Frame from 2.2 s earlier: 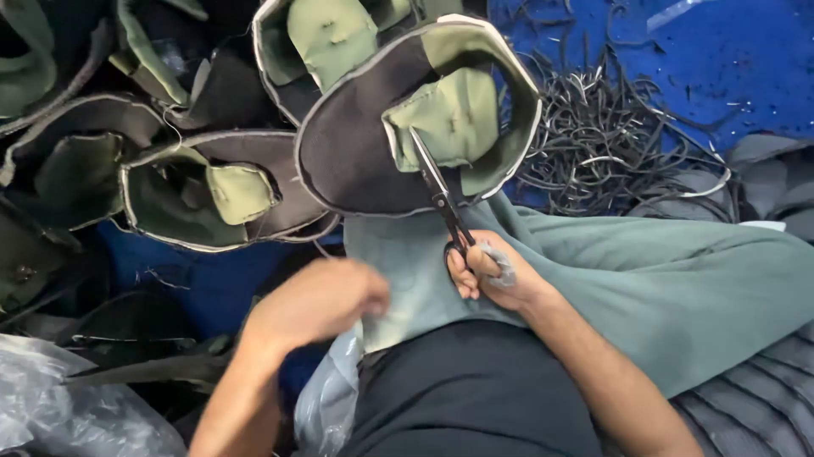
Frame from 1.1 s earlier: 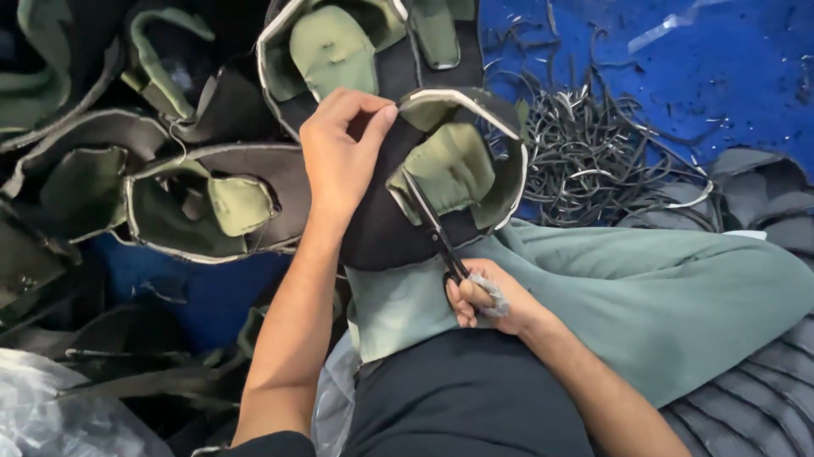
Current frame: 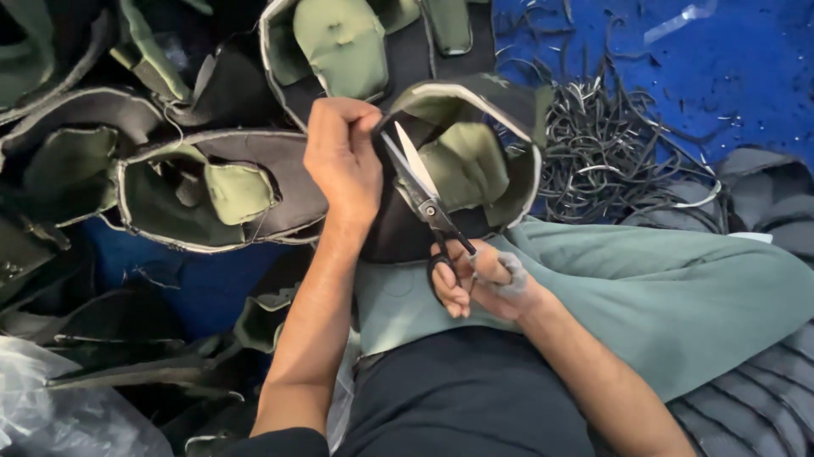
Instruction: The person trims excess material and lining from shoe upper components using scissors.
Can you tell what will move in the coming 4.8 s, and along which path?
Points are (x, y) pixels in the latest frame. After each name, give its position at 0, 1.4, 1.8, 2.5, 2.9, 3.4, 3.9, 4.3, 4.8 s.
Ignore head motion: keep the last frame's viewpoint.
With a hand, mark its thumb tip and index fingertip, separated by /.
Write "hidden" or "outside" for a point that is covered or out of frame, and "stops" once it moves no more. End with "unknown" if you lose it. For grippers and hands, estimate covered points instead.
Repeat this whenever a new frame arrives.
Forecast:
black-handled scissors: (431, 212) (436, 224) (437, 219) (439, 224) (464, 280) (476, 229) (507, 233) (547, 209) (676, 231)
black shoe upper with green lining: (445, 168) (437, 165) (437, 165) (437, 165) (436, 69) (395, 123) (398, 140) (405, 149) (585, 166)
left hand: (371, 114)/(366, 118) (250, 221)/(250, 223) (290, 194)/(286, 188) (293, 118)/(266, 84) (357, 158)/(346, 142) (368, 234)/(362, 224) (381, 126)/(326, 83) (428, 161)/(389, 106) (651, 263)/(705, 239)
right hand: (490, 265)/(435, 261) (465, 278)/(459, 290) (451, 276)/(455, 286) (458, 278)/(458, 291) (493, 351)/(475, 330) (497, 294)/(476, 292) (500, 297)/(490, 290) (510, 238)/(555, 228) (612, 239)/(599, 229)

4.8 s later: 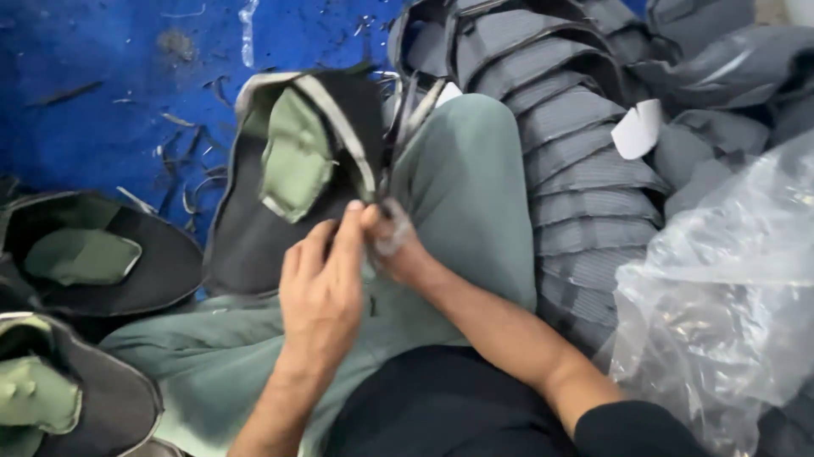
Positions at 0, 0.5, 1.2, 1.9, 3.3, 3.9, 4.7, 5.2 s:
black-handled scissors: (392, 159) (442, 144) (362, 163) (327, 190) (359, 170) (291, 249) (290, 247) (294, 232)
black shoe upper with green lining: (299, 184) (325, 154) (286, 248) (192, 233) (253, 225) (214, 220) (210, 225) (202, 230)
left hand: (354, 255)/(350, 209) (256, 263)/(231, 229) (259, 280)/(244, 269) (193, 289)/(173, 281) (201, 293)/(171, 266) (203, 281)/(177, 272) stops
right hand: (359, 223)/(354, 217) (397, 212)/(411, 209) (359, 204)/(344, 202) (322, 265)/(343, 252) (338, 234)/(334, 211) (312, 287)/(330, 259) (315, 279)/(332, 259) (340, 250)/(342, 241)

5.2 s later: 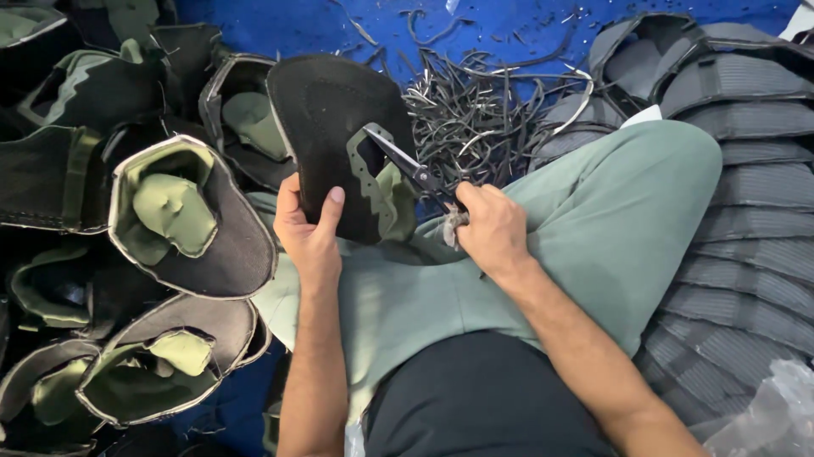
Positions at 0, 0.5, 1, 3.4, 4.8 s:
black-handled scissors: (424, 178) (467, 153) hidden (368, 236) (372, 206)
black shoe upper with green lining: (248, 123) (248, 123) (248, 123) (313, 143) (257, 289)
left hand: (337, 191)/(318, 176) (336, 166)/(318, 148) (735, 122)/(753, 29) outside (258, 331)/(250, 334)
right hand: (459, 210)/(465, 202) (448, 197)/(466, 203) (488, 171)/(477, 181) (358, 264)/(387, 244) (369, 266)/(378, 247)

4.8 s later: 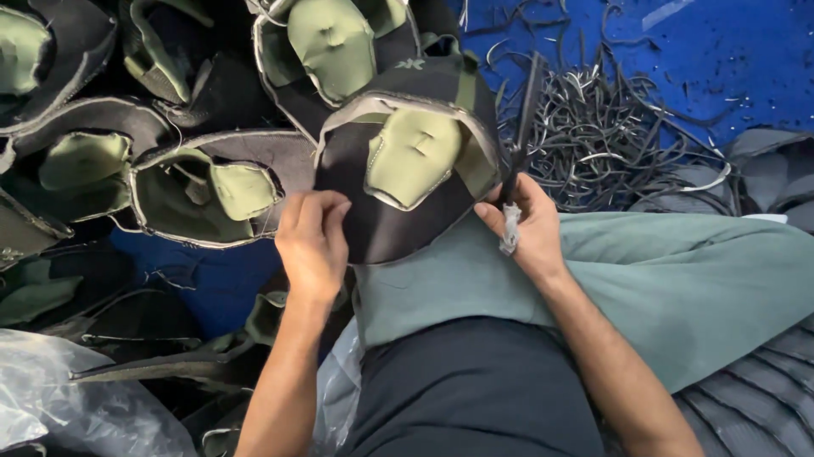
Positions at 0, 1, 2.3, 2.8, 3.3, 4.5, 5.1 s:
black-handled scissors: (519, 155) (465, 237) (393, 220) (437, 255) (514, 248) (549, 191) (496, 202)
black shoe upper with green lining: (407, 159) (401, 158) (407, 162) (404, 161) (402, 168) (322, 92) (354, 133)
left hand: (345, 203)/(341, 200) (330, 210)/(327, 212) (296, 170)/(297, 179) (396, 178)/(376, 136) (350, 245)/(325, 208) (303, 193)/(300, 163) (318, 192)/(275, 165)
right hand: (476, 207)/(492, 195) (524, 276)/(498, 291) (447, 253)/(427, 271) (458, 306)/(473, 305) (550, 319)/(551, 314) (521, 245)/(526, 249) (482, 257)/(500, 256)

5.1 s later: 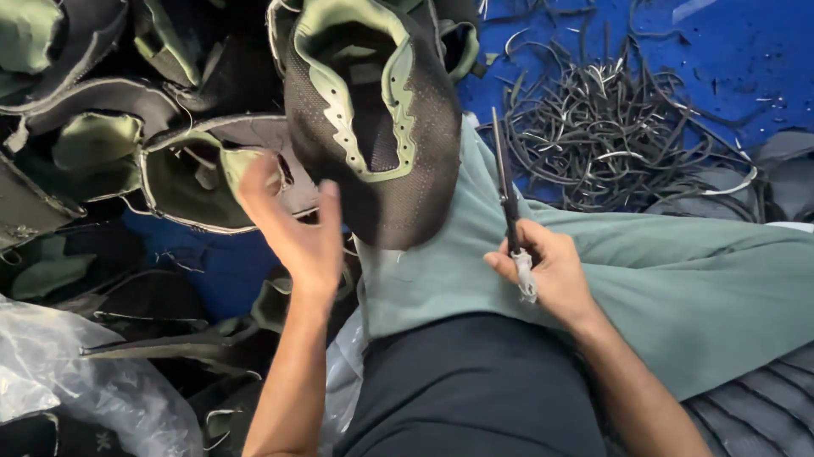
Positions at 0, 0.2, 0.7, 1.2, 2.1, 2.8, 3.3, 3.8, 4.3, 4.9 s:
black-handled scissors: (509, 203) (497, 212) (459, 245) (461, 236) (427, 225) (572, 157) (574, 181) (575, 199) (575, 190) (460, 251)
black shoe upper with green lining: (373, 121) (373, 121) (360, 129) (359, 131) (359, 131) (399, 101) hidden hidden hidden hidden
black shoe upper with green lining: (342, 62) (342, 62) (342, 62) (342, 62) (342, 62) (342, 62) (342, 62) (342, 62) (375, 99) (406, 110)
left hand: (330, 185)/(287, 154) (399, 196)/(389, 165) (378, 185)/(367, 182) (307, 212)/(289, 197) (329, 214)/(321, 215) (394, 174)/(385, 137) outside (418, 162)/(381, 119) (402, 181)/(348, 136) (463, 196)/(413, 147)
right hand: (491, 258)/(509, 259) (504, 276)/(509, 273) (530, 285)/(511, 297) (528, 271)/(483, 272) (481, 271)/(482, 269) (525, 209)/(543, 216) (571, 187)/(556, 192) (587, 189)/(576, 209) (589, 182)/(579, 205) (488, 331)/(469, 300)

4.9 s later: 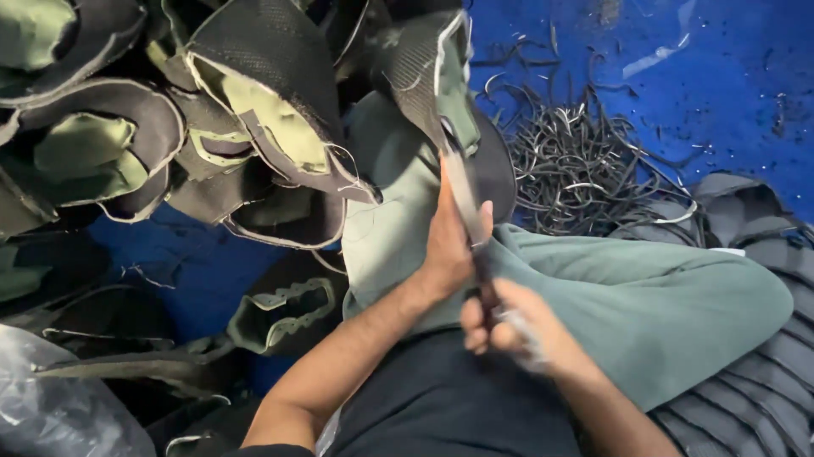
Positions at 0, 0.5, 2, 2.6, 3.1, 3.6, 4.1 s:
black-handled scissors: (480, 254) (465, 232) (510, 251) (470, 257) (474, 250) (464, 237) (555, 219)
black shoe upper with green lining: (448, 114) (464, 100) (467, 148) (468, 153) (468, 152) (470, 155) (480, 144)
left hand: (485, 204)/(444, 151) (482, 202)/(453, 158) (440, 233)/(444, 195) (427, 185)/(427, 183) (407, 152)/(432, 128) (415, 169)/(413, 164) (475, 219)/(518, 202)
right hand: (506, 330)/(479, 304) (462, 301)/(459, 313) (553, 308)/(515, 316) (523, 297)/(479, 308) (527, 295)/(490, 308) (519, 274)/(476, 294) (590, 277)/(543, 285)

